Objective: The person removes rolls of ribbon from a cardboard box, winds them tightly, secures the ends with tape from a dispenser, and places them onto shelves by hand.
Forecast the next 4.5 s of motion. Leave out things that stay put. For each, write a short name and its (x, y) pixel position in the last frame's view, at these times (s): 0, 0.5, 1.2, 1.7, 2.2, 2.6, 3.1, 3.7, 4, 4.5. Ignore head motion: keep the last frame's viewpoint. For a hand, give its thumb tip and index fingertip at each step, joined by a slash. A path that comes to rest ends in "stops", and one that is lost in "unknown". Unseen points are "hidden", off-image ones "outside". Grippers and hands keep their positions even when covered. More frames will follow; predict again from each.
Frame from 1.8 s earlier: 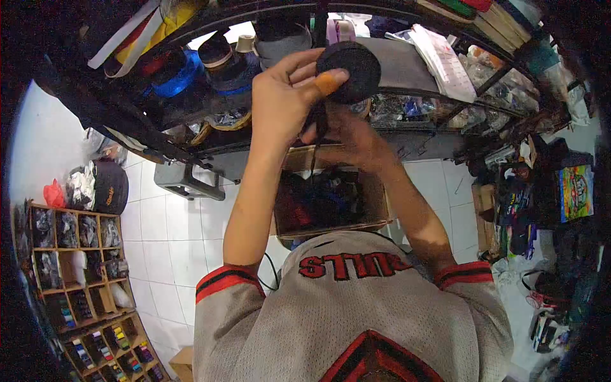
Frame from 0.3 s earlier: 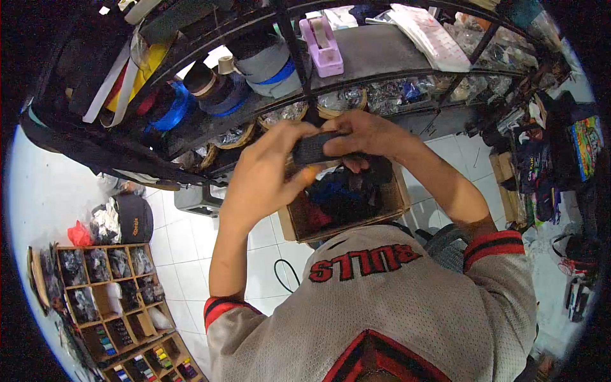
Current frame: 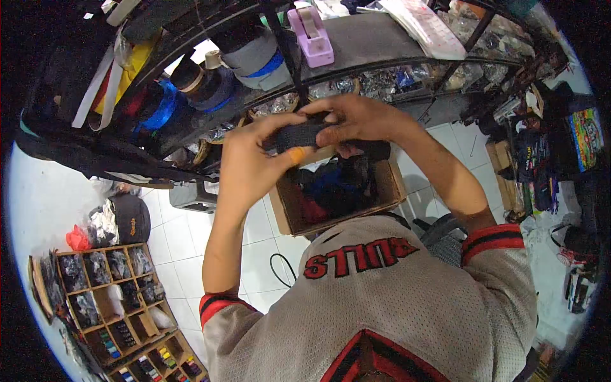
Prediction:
black ribbon roll: (301, 136) (308, 137) (309, 130) (310, 135) (294, 109) (304, 128) (294, 93) (286, 133) (267, 126) (285, 130)
piece of clear tape: hidden hidden hidden hidden hidden hidden hidden hidden (299, 115) (322, 122)
left hand: (304, 152)/(299, 120) (316, 157)/(317, 122) (312, 160)/(313, 125) (322, 147)/(322, 117) (288, 99)/(272, 82) (301, 113)/(297, 103) (268, 94)/(281, 89) (277, 108)/(280, 103) (239, 100)/(259, 97) (263, 103)/(275, 99)
right hand: (315, 142)/(301, 118) (308, 143)/(298, 110) (313, 151)/(297, 104) (319, 130)/(300, 133) (304, 108)/(296, 79) (310, 122)/(298, 101) (303, 131)/(311, 61) (318, 121)/(314, 107) (322, 129)/(311, 122) (336, 133)/(344, 110)

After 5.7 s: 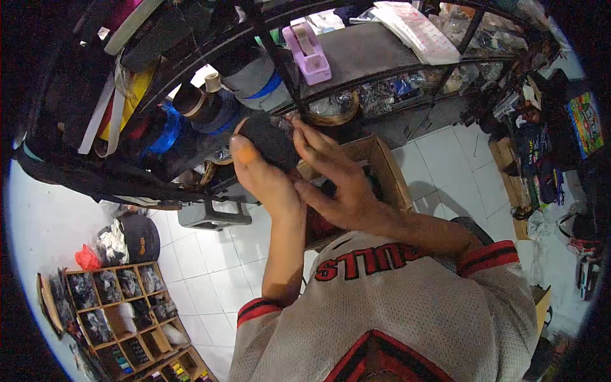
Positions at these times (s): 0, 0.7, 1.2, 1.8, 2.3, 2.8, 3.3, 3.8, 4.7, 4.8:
black ribbon roll: (268, 142) (269, 152) (280, 151) (229, 167) (202, 154) (188, 130) (183, 95) stops
piece of clear tape: (284, 121) (287, 160) hidden hidden hidden hidden hidden hidden hidden hidden
left hand: (233, 137)/(258, 119) (218, 151)/(255, 124) (248, 145)/(278, 120) (209, 170)/(235, 156) (178, 171)/(187, 154) (165, 160)/(184, 141) (198, 180)/(213, 164) (224, 188)/(233, 177) (328, 215)/(322, 210) (329, 217)/(322, 211)
right hand: (301, 185)/(294, 134) (321, 183)/(314, 132) (278, 182)/(272, 118) (247, 202)/(235, 158) (208, 175)/(201, 129) (183, 149)/(193, 107) (175, 108)/(193, 94) (200, 128)/(206, 113) (356, 205)/(357, 198) (355, 202)/(356, 196)

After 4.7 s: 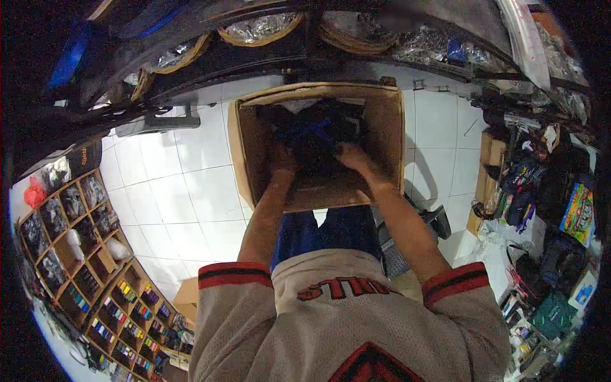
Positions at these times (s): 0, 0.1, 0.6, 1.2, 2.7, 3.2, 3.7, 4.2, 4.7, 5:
pink-red ribbon roll: (273, 174) (274, 172) (281, 163) (257, 281) hidden hidden hidden hidden hidden hidden
left hand: (296, 155)/(290, 145) (296, 156)/(290, 146) (295, 158)/(287, 146) (257, 214)/(241, 163) outside/(75, 336) outside/(116, 346) unknown
right hand: (336, 156)/(338, 145) (336, 153)/(339, 142) (344, 157)/(346, 147) (297, 220)/(300, 149) unknown

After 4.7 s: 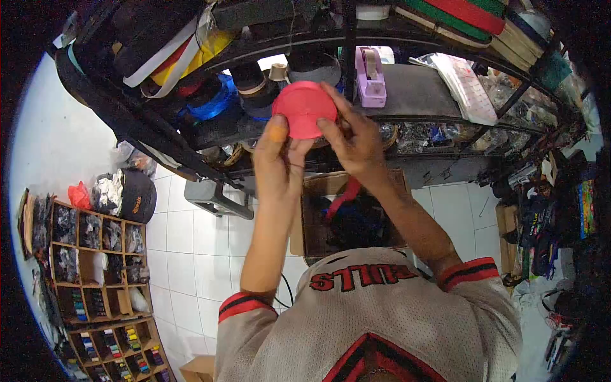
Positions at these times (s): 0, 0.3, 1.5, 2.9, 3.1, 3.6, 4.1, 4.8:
pink-red ribbon roll: (305, 110) (321, 134) (335, 146) (333, 126) (331, 129) (330, 120) (337, 109) (354, 120)
left hand: (276, 118)/(288, 104) (305, 130)/(307, 121) (332, 130)/(331, 125) (296, 113)/(313, 101) (327, 109)/(324, 105) (319, 99)/(327, 98) (309, 91)/(329, 88) (333, 109)/(345, 112)
right hand: (321, 124)/(324, 89) (337, 136)/(331, 106) (349, 134)/(339, 108) (341, 129)/(348, 90) (341, 123)/(346, 83) (345, 110)/(342, 84) (351, 98)/(351, 81) (356, 103)/(344, 92)

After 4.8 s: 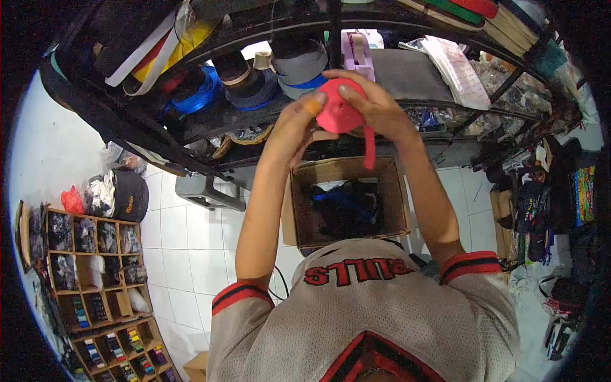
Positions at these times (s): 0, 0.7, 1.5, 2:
pink-red ribbon roll: (340, 105) (334, 127) (332, 132) (317, 135)
left hand: (318, 94)/(330, 97) (324, 111)/(326, 107) (324, 126)/(321, 102) (302, 117)/(302, 107)
right hand: (342, 87)/(329, 76) (340, 127)/(333, 97) (341, 167)/(350, 106) (324, 179)/(331, 112)

